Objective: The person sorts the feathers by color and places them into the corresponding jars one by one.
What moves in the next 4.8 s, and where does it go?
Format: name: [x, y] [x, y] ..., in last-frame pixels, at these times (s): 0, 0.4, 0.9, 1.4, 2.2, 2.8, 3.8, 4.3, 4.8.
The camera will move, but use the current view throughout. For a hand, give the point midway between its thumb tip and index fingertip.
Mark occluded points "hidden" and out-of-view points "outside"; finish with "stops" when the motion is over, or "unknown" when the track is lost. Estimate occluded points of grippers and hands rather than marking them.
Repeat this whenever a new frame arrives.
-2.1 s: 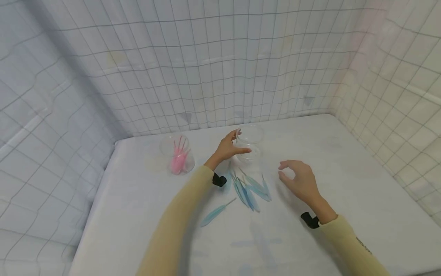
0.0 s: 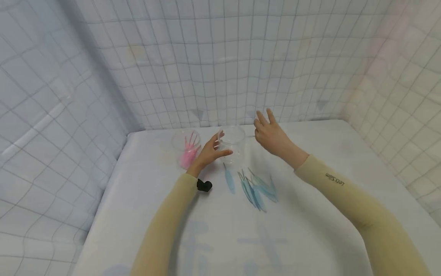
light blue feather: [254, 136] [241, 137] [233, 144] [233, 144] [233, 144] hidden hidden hidden hidden
light blue feather: [229, 179] [229, 179] [229, 179] [229, 179] [231, 180] [242, 132] [234, 143] hidden hidden
light blue feather: [273, 186] [273, 186] [273, 186] [273, 186] [273, 186] [273, 186] [273, 186] [273, 186] [260, 166]
right hand: [254, 135] [243, 127] [228, 160] [221, 175] [227, 183] [241, 125] [244, 145] [266, 177] [263, 178]

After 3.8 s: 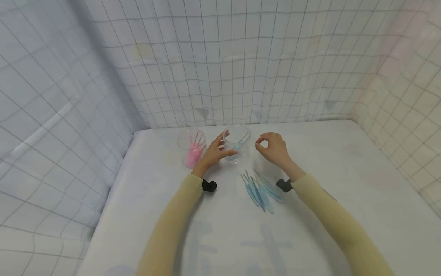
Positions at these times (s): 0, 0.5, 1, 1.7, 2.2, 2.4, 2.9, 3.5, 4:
light blue feather: [279, 187] [279, 187] [266, 166] [248, 137] [240, 143] hidden hidden hidden hidden
light blue feather: [265, 182] [265, 182] [265, 182] [265, 182] [265, 182] [265, 182] [265, 182] [264, 185] [259, 156]
right hand: [250, 145] [272, 178] [268, 179] [253, 125] [245, 131] [249, 146] [252, 179] [251, 177] [253, 137]

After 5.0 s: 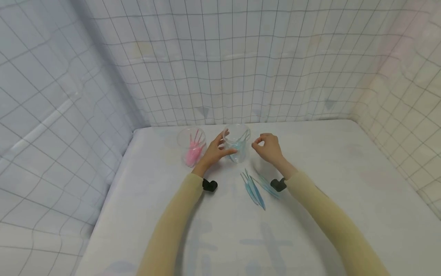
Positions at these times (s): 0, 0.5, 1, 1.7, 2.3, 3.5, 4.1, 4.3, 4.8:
light blue feather: [267, 188] [267, 188] [267, 187] [247, 129] [241, 142] hidden hidden hidden hidden
light blue feather: hidden hidden hidden [259, 190] [259, 190] [260, 190] [244, 133] [240, 140] hidden
right hand: [247, 146] [251, 173] [250, 171] [255, 121] [247, 145] [247, 173] [249, 119] [244, 125] [245, 168]

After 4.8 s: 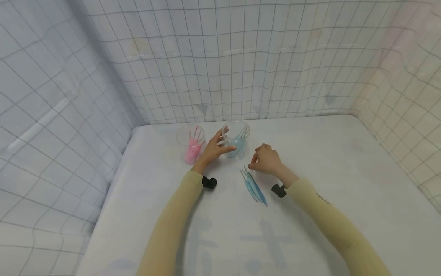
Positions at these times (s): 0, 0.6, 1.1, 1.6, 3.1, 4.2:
light blue feather: [254, 185] [255, 187] [256, 178] [247, 130] hidden hidden
light blue feather: hidden hidden [253, 185] [253, 185] [255, 186] [249, 122]
right hand: [244, 166] [240, 176] [243, 161] [252, 114] [240, 176] [251, 113]

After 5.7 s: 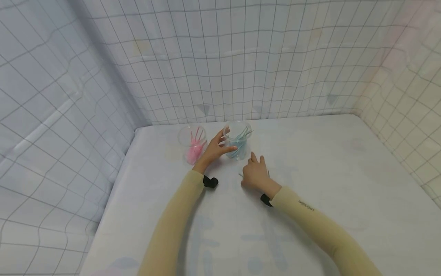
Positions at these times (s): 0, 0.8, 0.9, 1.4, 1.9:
light blue feather: [246, 180] [245, 124] [240, 132] hidden hidden
right hand: [238, 179] [245, 119] [243, 122] [260, 161] [261, 174]

